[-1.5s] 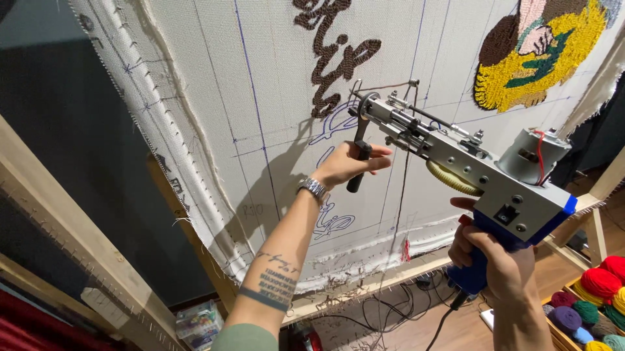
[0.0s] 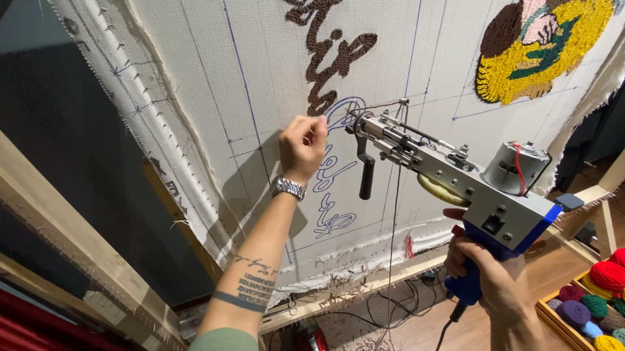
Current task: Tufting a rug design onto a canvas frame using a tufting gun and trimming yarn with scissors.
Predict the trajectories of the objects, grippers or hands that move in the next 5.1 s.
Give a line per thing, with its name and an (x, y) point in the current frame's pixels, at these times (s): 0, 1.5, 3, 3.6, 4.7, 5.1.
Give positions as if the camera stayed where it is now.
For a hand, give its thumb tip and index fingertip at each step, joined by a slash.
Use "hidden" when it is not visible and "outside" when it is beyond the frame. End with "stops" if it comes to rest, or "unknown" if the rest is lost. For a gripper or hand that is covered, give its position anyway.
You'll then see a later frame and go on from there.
silver and blue tufting gun: (464, 190) (465, 182) outside outside outside outside
strand of brown yarn: (395, 205) (381, 238) hidden outside (346, 319) (334, 327)
left hand: (325, 120)/(325, 127) (374, 185)/(375, 186) outside (302, 343)/(300, 341) (338, 321)/(342, 317) (315, 316)/(318, 312)
right hand: (461, 238)/(444, 211) (468, 231)/(458, 216) outside outside (353, 336)/(349, 315) (352, 343)/(343, 331)

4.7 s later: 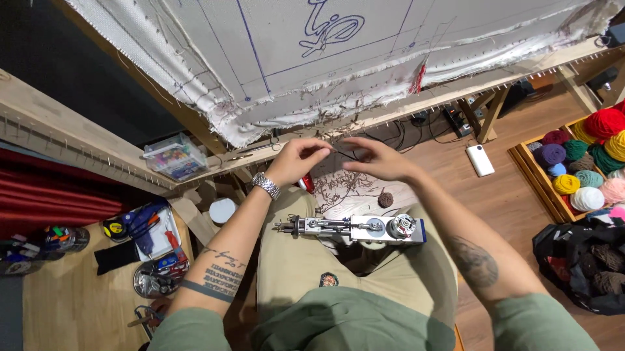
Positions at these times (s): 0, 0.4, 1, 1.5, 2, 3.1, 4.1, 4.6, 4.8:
wire threader with red tassel: (418, 78) (418, 78) (418, 78) (418, 78) (418, 78) (416, 81) (312, 184) (322, 201) (316, 201)
strand of brown yarn: (337, 151) (320, 159) (311, 155) (337, 173) (362, 155) (477, 122) (348, 177) (338, 223) (335, 226)
left hand: (326, 153)/(331, 148) (297, 147)/(301, 143) (299, 164)/(302, 160) (304, 186)/(306, 182) (342, 142)/(345, 121) (466, 11)/(459, 17) (342, 179)/(344, 178) (329, 226)/(331, 220) (320, 223)/(323, 216)
right hand: (343, 169)/(340, 147) (342, 176)/(332, 164) (330, 158)/(323, 153) (351, 124)/(351, 114) (364, 126)/(364, 124) (491, 80)/(490, 78) (351, 178)/(349, 173) (344, 229)/(340, 225) (344, 230)/(341, 226)

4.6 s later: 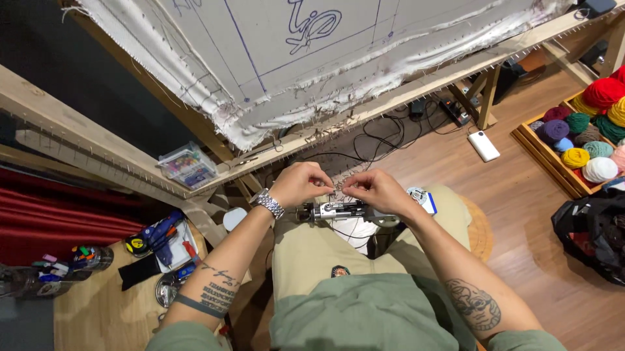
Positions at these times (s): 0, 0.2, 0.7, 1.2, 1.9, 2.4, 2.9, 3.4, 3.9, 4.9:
wire threader with red tassel: (327, 189) (321, 190) (324, 192) hidden hidden (291, 215) (293, 215) (292, 214) (306, 202) (308, 201)
strand of brown yarn: (338, 189) (336, 192) (330, 192) (308, 189) (295, 206) (290, 211) (289, 211) (287, 210) (301, 201) (302, 200)
left hand: (331, 193)/(332, 188) (322, 191)/(324, 186) (324, 200)/(325, 191) (286, 193)/(298, 184) (284, 222)/(285, 202) (284, 221)/(284, 212) (285, 223)/(287, 216) (284, 222)/(288, 214) (297, 209)/(299, 201) (297, 205)/(300, 202)
right hand: (344, 192)/(340, 190) (345, 195)/(342, 192) (335, 197)/(329, 190) (311, 195)/(309, 191) (297, 207)/(292, 205) (293, 216)/(293, 213) (288, 215)/(293, 216) (288, 212)/(291, 212) (303, 203)/(304, 202) (300, 202)/(302, 202)

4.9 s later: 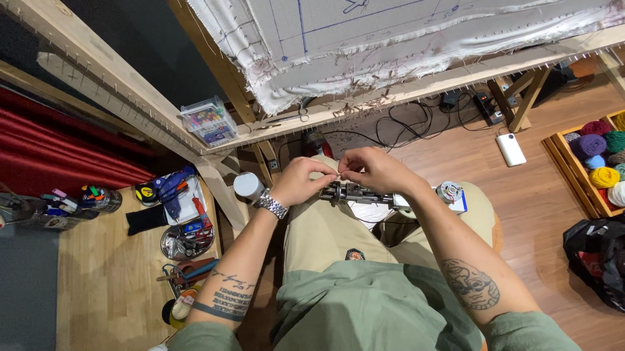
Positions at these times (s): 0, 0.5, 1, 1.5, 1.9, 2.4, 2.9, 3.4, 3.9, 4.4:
small steel scissors: (290, 117) (290, 117) (290, 117) (290, 117) (290, 117) (290, 117) (290, 117) (290, 117) (297, 107) (316, 100)
wire threader with red tassel: (339, 176) (322, 186) (318, 191) (271, 200) (294, 165) (318, 89) (309, 71) (310, 83) stops
strand of brown yarn: (341, 175) (321, 185) (320, 190) (288, 194) (293, 167) (303, 113) hidden hidden hidden hidden
left hand: (334, 179)/(336, 176) (315, 186)/(317, 186) (309, 195)/(309, 192) (264, 196)/(267, 197) (283, 161)/(286, 156) (299, 78)/(301, 73) (279, 92)/(278, 88) (283, 102)/(282, 100) (292, 115)/(292, 116) (314, 105)/(317, 104)
right hand: (340, 176)/(341, 177) (328, 186)/(329, 186) (328, 190)/(327, 188) (325, 188)/(322, 183) (301, 153)/(293, 135) (303, 52)/(309, 41) (324, 6)/(331, 5) (311, 15)/(315, 10) (334, 44)/(339, 41) (356, 66)/(356, 63)

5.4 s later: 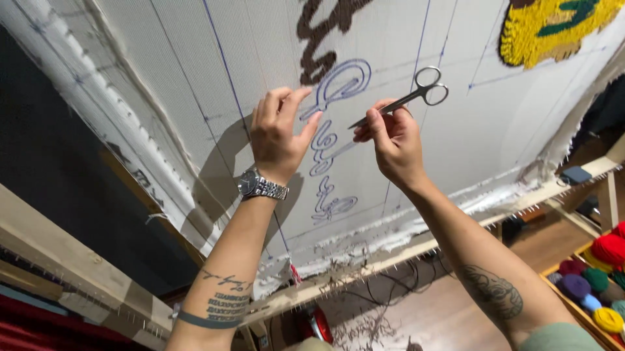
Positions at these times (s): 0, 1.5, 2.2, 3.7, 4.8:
small steel scissors: (405, 98) (360, 91) (354, 82) (364, 107) (367, 81)
left hand: (319, 114)/(308, 91) (315, 85)/(308, 57) (317, 85)/(306, 54) (311, 92)/(299, 58) (318, 99)/(318, 97)
right hand: (370, 113)/(368, 114) (335, 81)/(329, 77) (321, 87)/(321, 85) (322, 100)/(324, 97) (341, 85)/(335, 89)

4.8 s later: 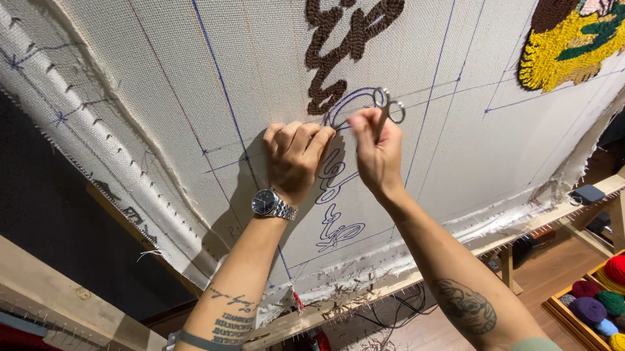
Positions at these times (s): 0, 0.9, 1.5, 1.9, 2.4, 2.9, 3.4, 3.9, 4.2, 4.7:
small steel scissors: (384, 115) (373, 154) (381, 129) (375, 127) (378, 128) (357, 162) (362, 171) (378, 131) (373, 130) (375, 139)
left hand: (329, 134)/(329, 131) (335, 157)/(341, 150) (328, 131)/(324, 131) (325, 132)/(325, 133) (324, 134)/(323, 136) (362, 149)/(368, 146) (343, 144)/(341, 149) (320, 118)/(307, 105) (318, 119)/(307, 105) (318, 116)/(318, 101)
right hand: (355, 119)/(348, 123) (407, 143)/(390, 133) (408, 157)/(396, 139) (397, 149)/(385, 132) (403, 150)/(392, 139) (377, 193)/(363, 182) (362, 142)/(348, 127) (344, 121)/(337, 113) (340, 119)/(333, 113) (338, 122)/(331, 117)

